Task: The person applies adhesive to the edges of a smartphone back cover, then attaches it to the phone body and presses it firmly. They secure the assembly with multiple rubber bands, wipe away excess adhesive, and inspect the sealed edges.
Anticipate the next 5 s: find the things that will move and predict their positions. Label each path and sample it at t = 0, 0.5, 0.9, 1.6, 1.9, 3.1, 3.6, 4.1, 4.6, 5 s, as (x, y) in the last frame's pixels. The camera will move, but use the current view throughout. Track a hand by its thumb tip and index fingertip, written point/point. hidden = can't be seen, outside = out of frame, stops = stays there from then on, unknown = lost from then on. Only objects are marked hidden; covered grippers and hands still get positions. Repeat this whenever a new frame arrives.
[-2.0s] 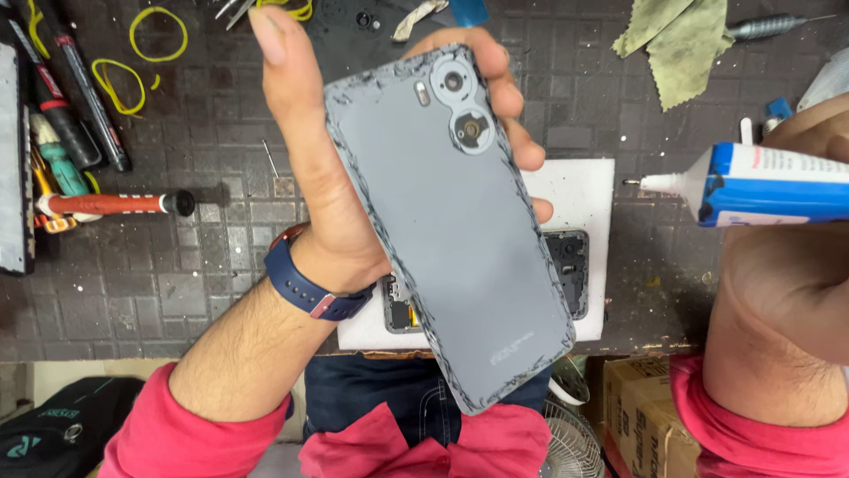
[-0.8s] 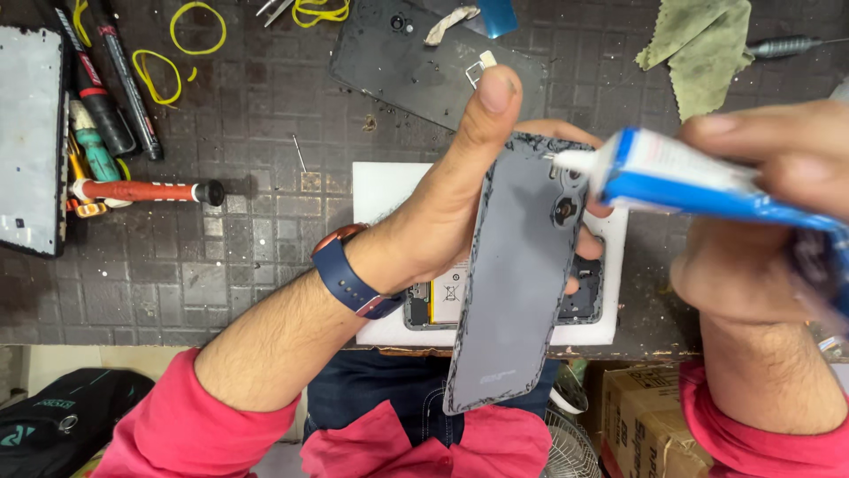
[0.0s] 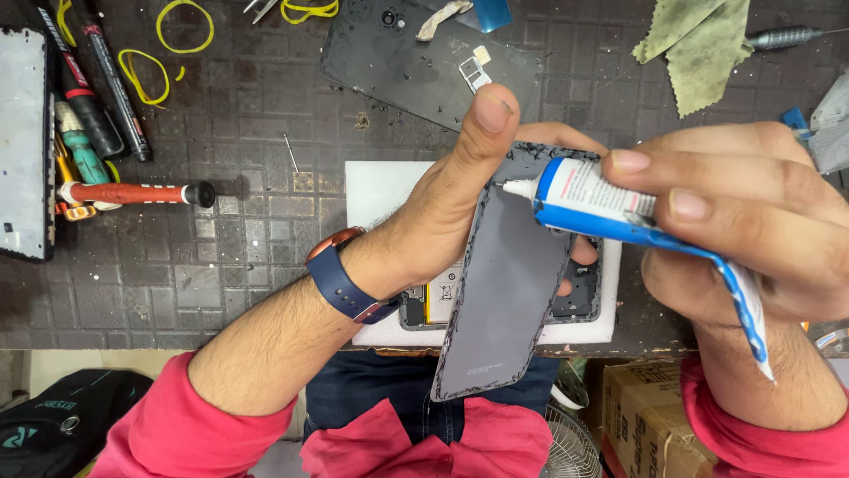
smartphone back cover: (511, 272) (512, 279) (512, 276) (518, 276) (517, 278) (519, 271) (518, 263) (520, 259) (520, 265) (443, 165)
blue and white T-7000 glue tube: (626, 212) (649, 186) (622, 233) (617, 237) (624, 240) (600, 292) (578, 350) (568, 376) (632, 397) (768, 80)
left hand: (485, 102)/(615, 180) (489, 114)/(616, 168) (487, 112)/(607, 177) (489, 100)/(603, 185) (497, 112)/(602, 190) (496, 102)/(603, 184) (488, 94)/(597, 179) (482, 72)/(601, 175) (458, 65)/(597, 157) (181, 88)/(461, 96)
right hand: (656, 190)/(691, 191) (670, 200)/(714, 175) (645, 228)/(687, 208) (618, 286)/(653, 235) (614, 268)/(656, 221) (597, 331)/(597, 287) (601, 366)/(569, 325) (574, 389)/(559, 352) (662, 390)/(642, 357) (779, 37)/(758, 42)

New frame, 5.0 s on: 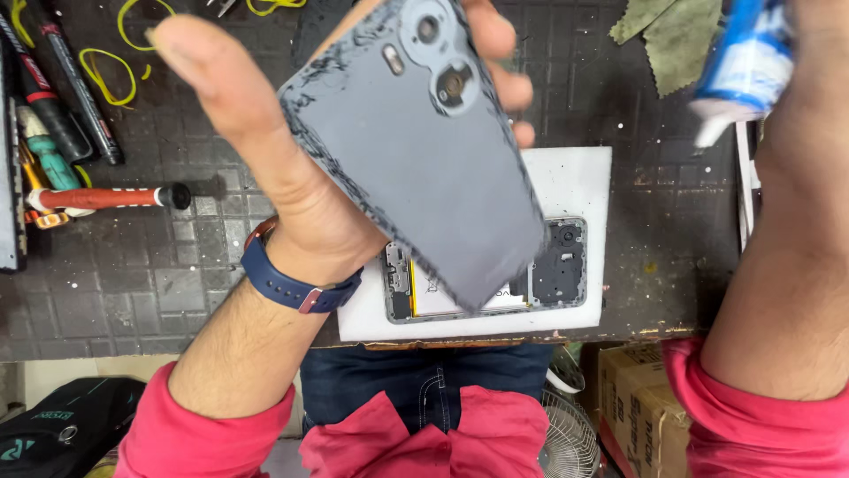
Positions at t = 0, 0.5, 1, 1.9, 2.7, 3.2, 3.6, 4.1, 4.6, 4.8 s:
smartphone back cover: (424, 153) (364, 132) (477, 209) (674, 339) (478, 285) (474, 277) stops
blue and white T-7000 glue tube: (749, 56) (676, 55) stops
left hand: (154, 84)/(438, 82) (234, 122)/(332, 44) (397, 341)/(414, 53) (499, 382)/(568, 200) (417, 333)/(409, 236) (421, 325)/(408, 232) (420, 332)/(419, 237) (427, 331)/(436, 257) (426, 315)/(435, 253) (443, 295)/(447, 248)
right hand: (759, 12)/(738, 18) (669, 114)/(747, 26) (444, 311)/(624, 136) (562, 402)/(682, 224) (514, 333)/(587, 222) (519, 312)/(562, 233) (518, 311)/(556, 239) (517, 313)/(545, 247) (510, 313)/(534, 255) (500, 307)/(530, 247)

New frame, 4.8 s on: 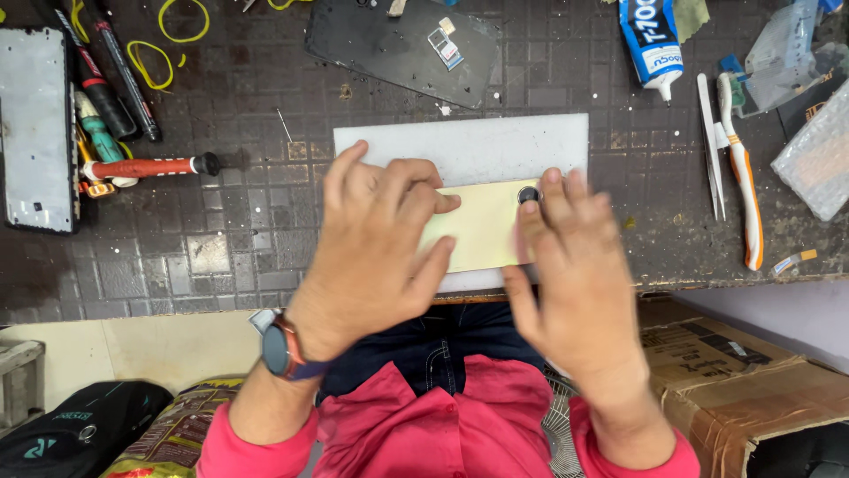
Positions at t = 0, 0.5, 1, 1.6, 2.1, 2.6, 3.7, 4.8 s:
smartphone back cover: (478, 227) (481, 224) (485, 224) (488, 223) (493, 221) (491, 222) stops
left hand: (447, 248)/(448, 202) (475, 240)/(481, 155) (482, 240)/(495, 162) (481, 240)/(497, 163) (484, 233)/(509, 160) (496, 244)/(503, 160) stops
right hand: (503, 265)/(528, 202) (471, 269)/(512, 191) (473, 260)/(503, 191) (476, 259)/(506, 190) (478, 252)/(517, 192) (484, 251)/(519, 188) stops

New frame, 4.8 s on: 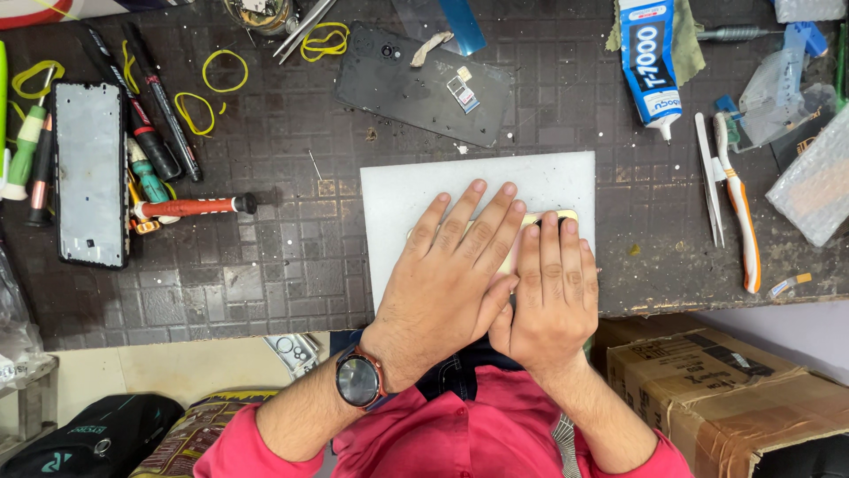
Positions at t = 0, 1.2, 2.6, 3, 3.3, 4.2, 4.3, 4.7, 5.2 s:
smartphone back cover: (505, 260) (495, 254) (515, 274) (543, 296) hidden hidden hidden hidden (607, 356)
smartphone body: hidden (495, 256) (515, 272) (540, 287) (581, 301) (546, 345) (566, 343) (575, 357) (607, 366)
left hand: (513, 282)/(518, 204) (490, 299)/(484, 210) (503, 294)/(488, 237) (531, 317)/(522, 285) (525, 330)/(527, 308) (529, 310)/(564, 398) (496, 313)/(579, 369) (550, 365)/(570, 365) (545, 383)/(557, 340)
right hand: (507, 284)/(535, 226) (500, 288)/(536, 225) (566, 263)/(601, 212) (602, 285)/(599, 250) (589, 292)/(593, 252) (599, 310)/(610, 265) (604, 309)/(621, 272) (617, 325)/(624, 296) (671, 402)/(654, 339)

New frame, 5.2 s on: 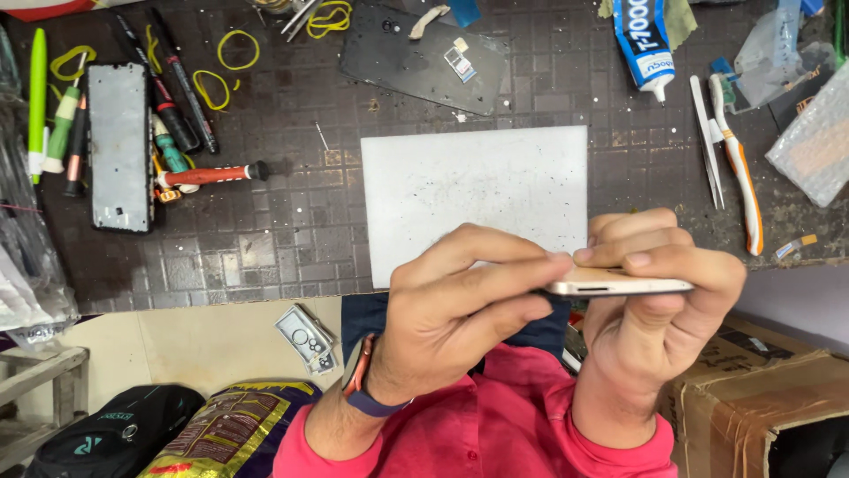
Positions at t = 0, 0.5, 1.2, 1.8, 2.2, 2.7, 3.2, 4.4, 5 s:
smartphone back cover: (600, 274) (534, 228) (563, 242) (608, 244) (594, 237) (603, 275) hidden hidden hidden
smartphone body: (600, 283) (540, 250) (564, 253) (606, 254) (592, 248) (601, 286) (532, 219) (488, 243) (500, 239)
white foam pad: (476, 207) (476, 207) (476, 207) (476, 207) (476, 207) (476, 207) (476, 207) (525, 207) (519, 217)
left hand: (542, 307)/(550, 256) (525, 263)/(531, 240) (532, 263)/(535, 231) (561, 277)/(570, 236) (532, 250)/(548, 232) (559, 296)/(552, 257) (517, 270)/(554, 195) (490, 272)/(537, 243) (503, 259)/(545, 240)
right hand: (661, 307)/(647, 261) (570, 282)/(602, 239) (624, 289)/(657, 265) (676, 269)/(699, 256) (657, 270)/(690, 255) (684, 303)/(697, 274) (592, 235)/(683, 199) (610, 255)/(624, 222) (598, 266)/(594, 239)

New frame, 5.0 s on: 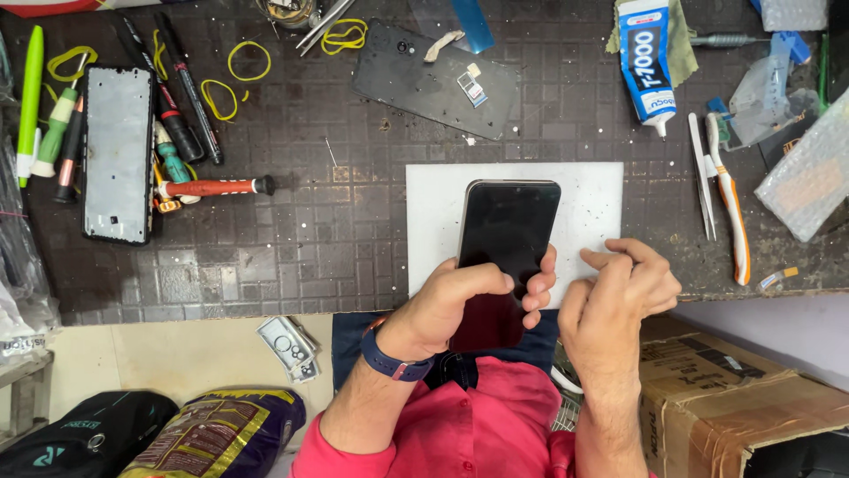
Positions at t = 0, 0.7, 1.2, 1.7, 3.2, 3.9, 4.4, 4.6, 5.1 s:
smartphone body: (503, 263) (492, 271) (491, 283) (489, 251) (491, 230) (502, 254) (493, 252) (498, 250) (506, 275)
yellow rubber band: (219, 100) (219, 100) (207, 87) (180, 44) (461, 298) (562, 166) (521, 222) (530, 232) (564, 213)
left hand: (506, 283)/(547, 265) (500, 259)/(526, 255) (499, 258)/(522, 262) (497, 262)/(528, 245) (490, 268)/(536, 238) (446, 195)/(551, 240) (444, 203)/(536, 200) (445, 203)/(537, 208) (453, 249)/(541, 193)
right hand: (591, 287)/(587, 261) (320, 117)/(253, 99) (267, 87)/(205, 93) (302, 75)/(204, 28) (522, 345)/(477, 306) (571, 183)/(599, 154) (529, 241)/(544, 211) (538, 241)/(549, 221) (579, 231)/(589, 226)

